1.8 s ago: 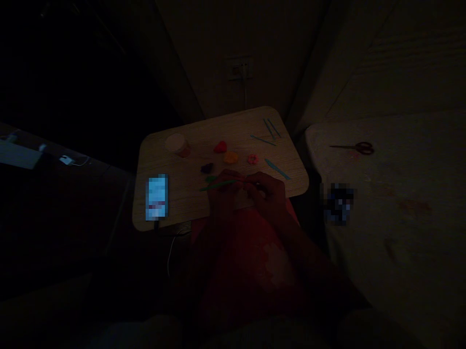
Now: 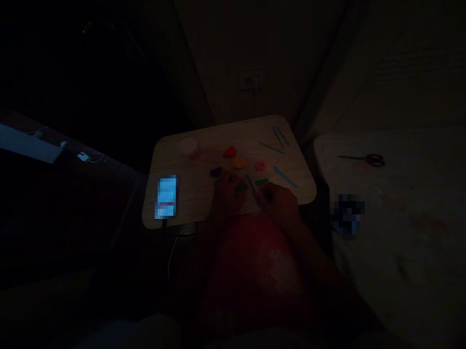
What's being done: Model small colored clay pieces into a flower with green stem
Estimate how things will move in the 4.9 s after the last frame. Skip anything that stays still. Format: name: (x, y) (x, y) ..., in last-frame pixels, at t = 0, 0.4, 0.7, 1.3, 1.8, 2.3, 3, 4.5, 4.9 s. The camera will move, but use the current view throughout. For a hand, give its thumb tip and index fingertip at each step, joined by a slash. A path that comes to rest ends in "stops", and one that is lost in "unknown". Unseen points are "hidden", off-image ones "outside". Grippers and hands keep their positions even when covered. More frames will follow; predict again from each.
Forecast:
left hand: (244, 189)/(244, 182) (245, 188)/(246, 184) (244, 186)/(245, 184) (251, 185)/(247, 184) (249, 183)/(243, 182) (248, 187)/(243, 183) (249, 190)/(244, 191) stops
right hand: (256, 193)/(260, 194) (254, 190)/(255, 188) (253, 190)/(254, 189) (255, 187)/(251, 181) (254, 188)/(250, 184) (253, 189)/(250, 188) (252, 191)/(250, 190) (268, 180)/(265, 174) (262, 184)/(259, 180)

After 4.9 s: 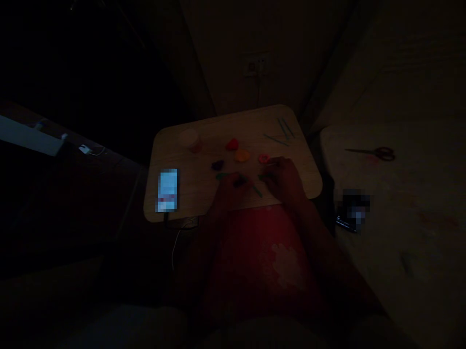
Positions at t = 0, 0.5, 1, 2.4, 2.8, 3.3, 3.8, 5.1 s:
thin green clay stem: (254, 186) (252, 181) (252, 179) (254, 180) (253, 180) (255, 180) stops
green clay leaf: (240, 181) (243, 179) (244, 179) (247, 180) (247, 179) (247, 177) (250, 175) (250, 173)
left hand: (252, 182)/(246, 187) (253, 180)/(251, 180) (253, 179)/(250, 179) (258, 184)/(253, 179) (257, 183)/(250, 178) (255, 182)/(248, 176) (257, 183)/(246, 175) (225, 178)/(222, 170)
right hand: (265, 178)/(262, 174) (258, 179)/(257, 177) (256, 180)/(257, 178) (256, 182)/(259, 173) (257, 182)/(260, 172) (256, 183)/(260, 169) (256, 183)/(263, 169) (268, 165)/(264, 161)

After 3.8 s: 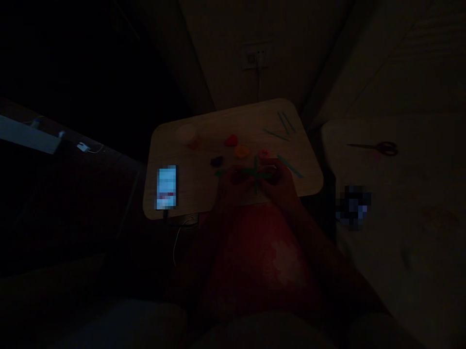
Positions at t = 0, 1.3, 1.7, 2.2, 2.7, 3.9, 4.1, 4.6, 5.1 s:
oblong green clay piece: (221, 173) (221, 173) (220, 174) (233, 174) (241, 179) hidden hidden (221, 173) (221, 173)
left hand: (256, 179)/(245, 171) (224, 175)/(221, 166) (221, 177)/(218, 171) (234, 177)/(230, 172) (249, 184)/(247, 178) (227, 177)/(232, 174) (227, 176)/(231, 171) (254, 182)/(254, 175) (249, 180)/(246, 181)
right hand: (256, 180)/(262, 165) (268, 161)/(264, 157) (268, 166)/(264, 165) (256, 175)/(252, 174) (248, 182)/(245, 179) (269, 166)/(264, 162) (266, 167)/(262, 162) (253, 177)/(257, 159) (247, 183)/(246, 176)

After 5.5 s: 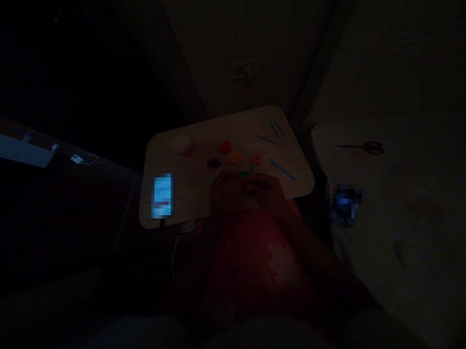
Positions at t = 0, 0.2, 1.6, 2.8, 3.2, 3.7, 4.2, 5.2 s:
left hand: (244, 187)/(245, 187) (244, 185)/(243, 186) (237, 186)/(238, 189) (237, 185)/(240, 187) (246, 187)/(244, 185) (244, 186)/(245, 183) (244, 187)/(233, 187) (241, 183)/(240, 186)
right hand: (243, 187)/(242, 181) (243, 186)/(241, 182) (243, 187)/(245, 191) (244, 186)/(248, 189) (244, 182)/(245, 187) (245, 182)/(246, 188) (245, 185)/(246, 190) (250, 178)/(248, 182)

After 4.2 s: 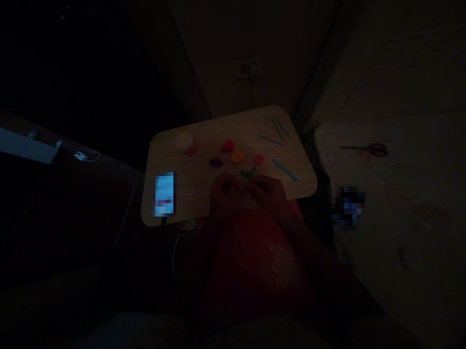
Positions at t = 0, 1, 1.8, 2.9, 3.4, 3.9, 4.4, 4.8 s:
left hand: (247, 187)/(235, 187) (243, 183)/(243, 186) (246, 184)/(246, 186) (247, 182)/(246, 186) (246, 182)/(247, 186) (248, 184)/(246, 184) (244, 180)/(241, 185) (246, 182)/(240, 183)

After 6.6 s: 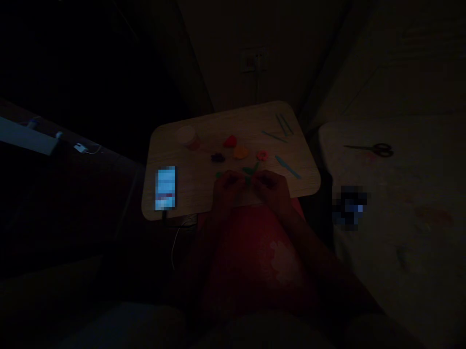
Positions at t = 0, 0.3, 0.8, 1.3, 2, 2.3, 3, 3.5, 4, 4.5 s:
oblong green clay piece: (220, 174) (220, 174) (220, 174) (220, 174) hidden hidden hidden (233, 181) stops
left hand: (245, 178)/(242, 180) (251, 180)/(248, 181) (247, 180)/(243, 183) (221, 180)/(225, 173) (240, 185)/(244, 180) (238, 183)/(242, 182) (235, 186)/(238, 182) (231, 183)/(234, 178) (224, 180)/(227, 178) (224, 183)/(228, 177)
right hand: (250, 181)/(250, 182) (251, 182)/(251, 179) (249, 184)/(249, 183) (248, 177)/(245, 175) (283, 162)/(285, 161) (291, 172)/(293, 169) (298, 170)/(296, 170) (259, 176)/(250, 174) (248, 177)/(242, 177) (243, 179)/(241, 180)

